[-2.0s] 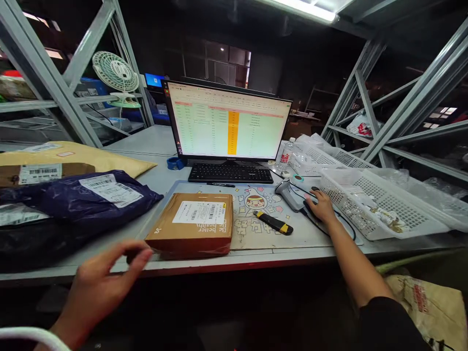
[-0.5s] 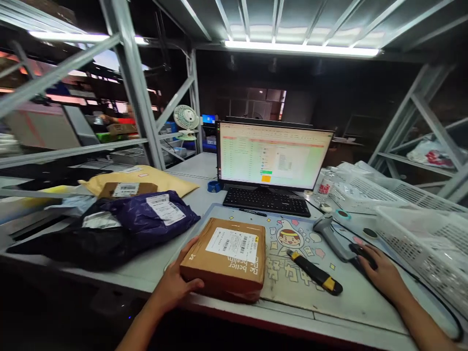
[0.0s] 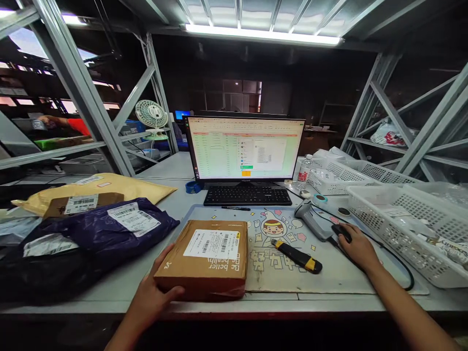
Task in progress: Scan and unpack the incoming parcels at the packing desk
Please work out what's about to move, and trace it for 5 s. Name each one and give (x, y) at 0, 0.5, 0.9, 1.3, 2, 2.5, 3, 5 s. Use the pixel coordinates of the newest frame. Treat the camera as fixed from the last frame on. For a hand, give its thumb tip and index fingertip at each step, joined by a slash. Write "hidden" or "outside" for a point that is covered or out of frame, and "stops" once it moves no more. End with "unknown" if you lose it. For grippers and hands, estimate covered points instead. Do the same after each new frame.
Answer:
brown cardboard box: (207, 256) (208, 257) (208, 257) (208, 257) (205, 257) (208, 256) (215, 257) (243, 297)
left hand: (182, 281)/(170, 245) (183, 280)/(173, 245) (183, 280)/(175, 245) (184, 280)/(174, 246) (181, 276)/(168, 244) (184, 281)/(162, 247) (189, 287)/(182, 263) (206, 337)/(198, 304)

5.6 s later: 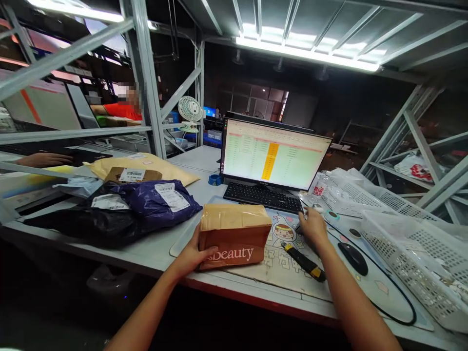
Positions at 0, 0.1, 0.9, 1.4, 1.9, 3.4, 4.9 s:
brown cardboard box: (234, 235) (232, 235) (234, 236) (234, 236) (235, 239) (235, 243) (203, 243)
grey barcode scanner: (310, 216) (315, 237) stops
black and yellow utility knife: (304, 261) (304, 261) (304, 261) (295, 248) (307, 256) (275, 256) hidden
left hand: (217, 245)/(209, 221) (218, 245)/(209, 221) (217, 246)/(209, 222) (217, 246)/(208, 218) (221, 257)/(220, 235) (219, 258)/(233, 222) (180, 269)/(171, 224)
right hand: (297, 214)/(299, 211) (282, 212)/(284, 204) unknown

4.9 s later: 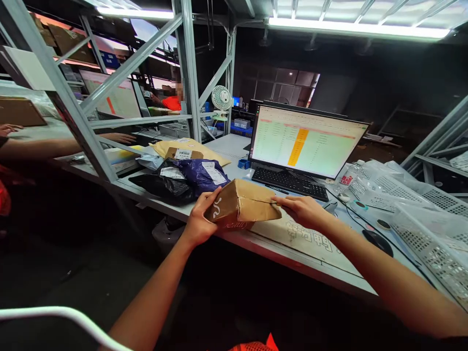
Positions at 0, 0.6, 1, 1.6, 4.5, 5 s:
brown cardboard box: (243, 205) (271, 214) (272, 216) (269, 214) hidden hidden
left hand: (227, 219)/(221, 187) (252, 220)/(245, 192) (265, 217)/(274, 206) (279, 193)/(277, 194) unknown
right hand: (288, 208)/(272, 199) (296, 195)/(289, 188) (279, 195)/(274, 193) (279, 183)/(282, 194) unknown

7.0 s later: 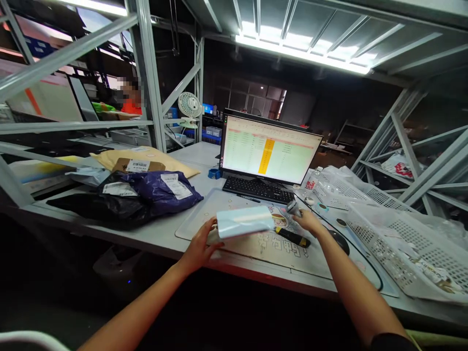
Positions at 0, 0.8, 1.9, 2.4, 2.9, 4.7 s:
grey barcode scanner: (298, 211) (309, 222) (309, 222) (309, 222) (309, 222) (301, 214)
pink and blue beauty product box: (243, 223) (228, 210) (349, 260) hidden hidden hidden
purple plastic mailer bag: (167, 192) (167, 192) hidden hidden hidden (234, 227)
left hand: (220, 239)/(218, 218) (220, 228)/(207, 214) unknown
right hand: (293, 217)/(296, 218) (272, 208)/(278, 196) (372, 294)/(369, 277) unknown

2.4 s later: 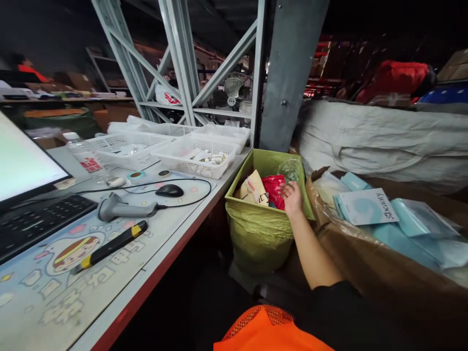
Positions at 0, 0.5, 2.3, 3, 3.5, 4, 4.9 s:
grey barcode scanner: (123, 209) (123, 209) (104, 216) (125, 214) stops
black and yellow utility knife: (111, 246) (111, 246) (111, 246) (111, 246) (111, 246) (58, 275) (23, 311)
right hand: (295, 180)/(290, 183) (143, 216)/(148, 211) (85, 227)/(89, 214) (49, 243)/(51, 234) (42, 255)/(45, 244) (51, 284)/(39, 286) (4, 342)/outside

